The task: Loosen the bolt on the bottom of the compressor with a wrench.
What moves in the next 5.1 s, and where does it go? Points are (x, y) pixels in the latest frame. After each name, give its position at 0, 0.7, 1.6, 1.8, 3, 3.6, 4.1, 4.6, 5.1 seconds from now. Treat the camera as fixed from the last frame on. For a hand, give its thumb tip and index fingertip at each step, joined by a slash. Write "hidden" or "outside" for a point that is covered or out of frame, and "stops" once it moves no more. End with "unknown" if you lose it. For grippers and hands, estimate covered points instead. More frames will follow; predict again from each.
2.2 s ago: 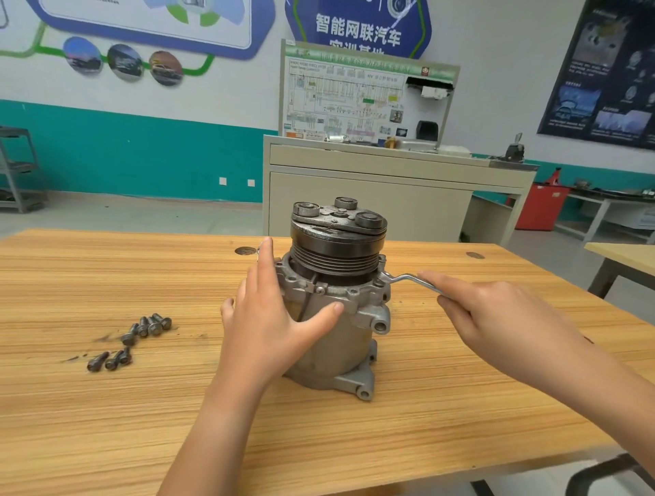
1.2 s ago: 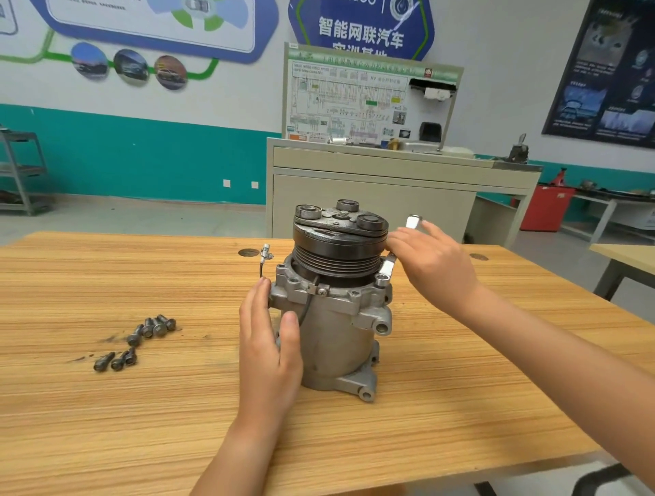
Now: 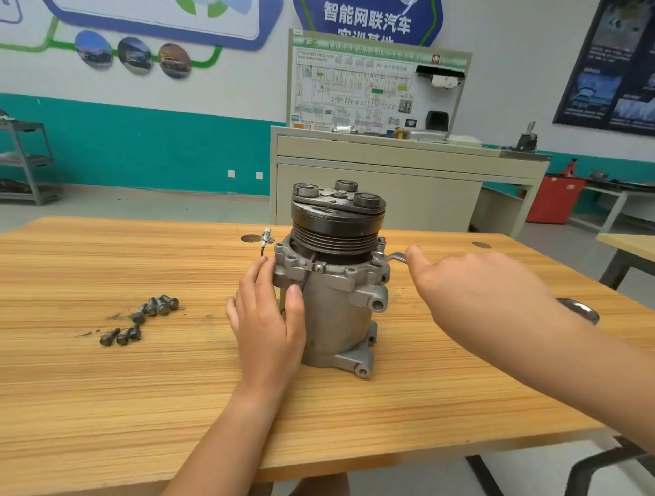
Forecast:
silver offset ring wrench: (402, 258) (399, 256) (409, 224) (456, 227) (387, 243) (423, 260) (403, 260) (402, 257) (407, 259)
right hand: (453, 271)/(405, 229) (451, 265)/(395, 228) (419, 228)/(408, 215) (450, 245)/(432, 213) (407, 238)/(391, 228) (442, 265)/(416, 226) (451, 283)/(409, 236) (441, 278)/(406, 231) (452, 270)/(413, 246)

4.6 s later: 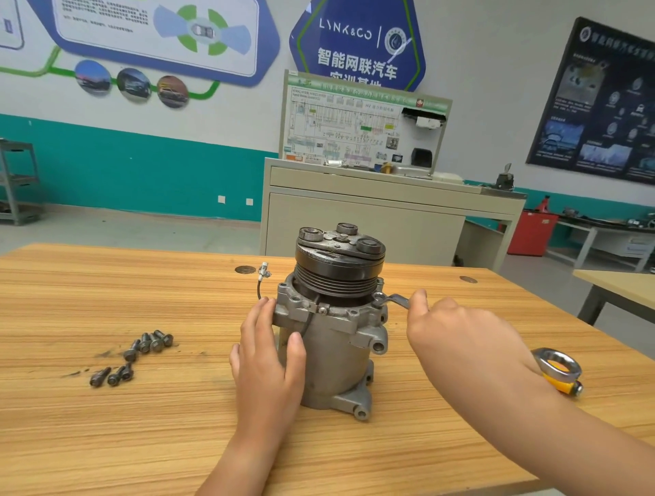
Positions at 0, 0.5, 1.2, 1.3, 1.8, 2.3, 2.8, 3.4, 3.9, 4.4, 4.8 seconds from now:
silver offset ring wrench: (402, 301) (407, 303) (397, 272) (436, 250) (416, 304) (402, 302) (400, 302) (399, 300) (408, 300) (384, 284) (428, 309)
right hand: (439, 323)/(406, 275) (449, 315)/(412, 290) (401, 275)/(397, 269) (424, 262)/(421, 239) (441, 310)/(406, 271) (444, 322)/(403, 268) (439, 322)/(399, 267) (440, 313)/(399, 270) (432, 308)/(406, 274) (401, 278)/(391, 275) (437, 325)/(421, 283)

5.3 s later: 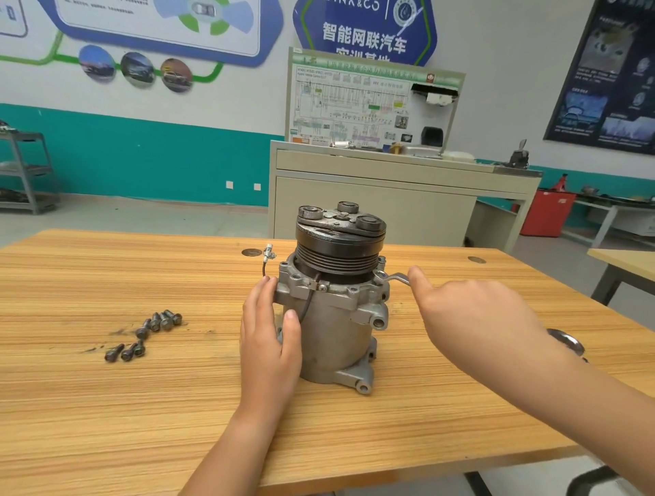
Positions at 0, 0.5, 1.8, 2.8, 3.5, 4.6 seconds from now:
silver offset ring wrench: (403, 278) (393, 264) (407, 269) (409, 280) (391, 257) (400, 276)
right hand: (446, 295)/(401, 245) (432, 269)/(413, 264) (441, 270)/(406, 250) (447, 297)/(413, 261) (415, 251)/(401, 248) (442, 303)/(404, 250)

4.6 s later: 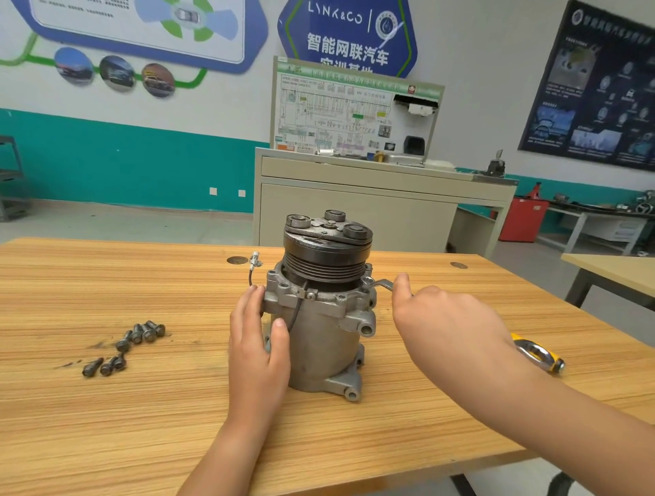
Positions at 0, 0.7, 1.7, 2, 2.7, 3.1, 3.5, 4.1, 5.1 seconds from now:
silver offset ring wrench: (387, 284) (384, 270) (389, 284) (384, 283) (393, 272) (377, 264) (429, 249) (400, 289) (393, 273)
right hand: (428, 309)/(390, 258) (424, 270)/(393, 260) (432, 306)/(397, 259) (429, 300)/(388, 250) (434, 279)/(385, 248) (400, 258)/(387, 255) (416, 266)/(411, 242) (403, 296)/(390, 263) (433, 269)/(390, 251)

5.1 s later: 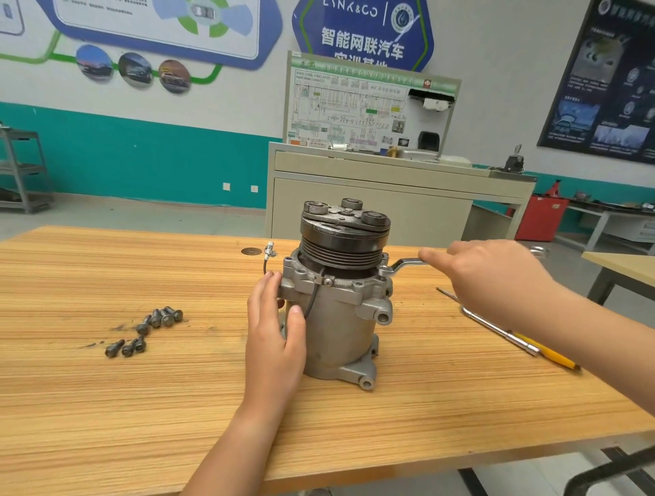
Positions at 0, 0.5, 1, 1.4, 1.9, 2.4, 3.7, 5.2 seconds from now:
silver offset ring wrench: (411, 262) (388, 256) (433, 277) (427, 278) (409, 272) (390, 260) (403, 270) (409, 268)
right hand: (452, 258)/(409, 239) (398, 253)/(388, 249) (440, 282)/(420, 246) (435, 278)/(414, 247) (439, 283)/(403, 237) (398, 250)/(398, 254) (440, 295)/(403, 239) (453, 269)/(399, 234)

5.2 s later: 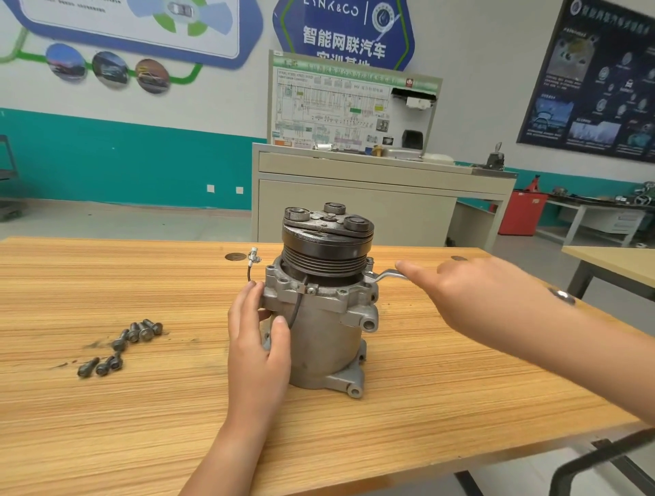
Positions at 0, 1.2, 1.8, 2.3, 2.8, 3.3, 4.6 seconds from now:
silver offset ring wrench: (393, 273) (407, 279) (394, 271) (383, 258) (402, 276) (387, 274) (386, 277)
right hand: (436, 273)/(382, 239) (424, 286)/(397, 246) (414, 264)/(376, 241) (391, 259)/(378, 243) (439, 288)/(396, 239) (415, 281)/(381, 239) (429, 301)/(388, 250)

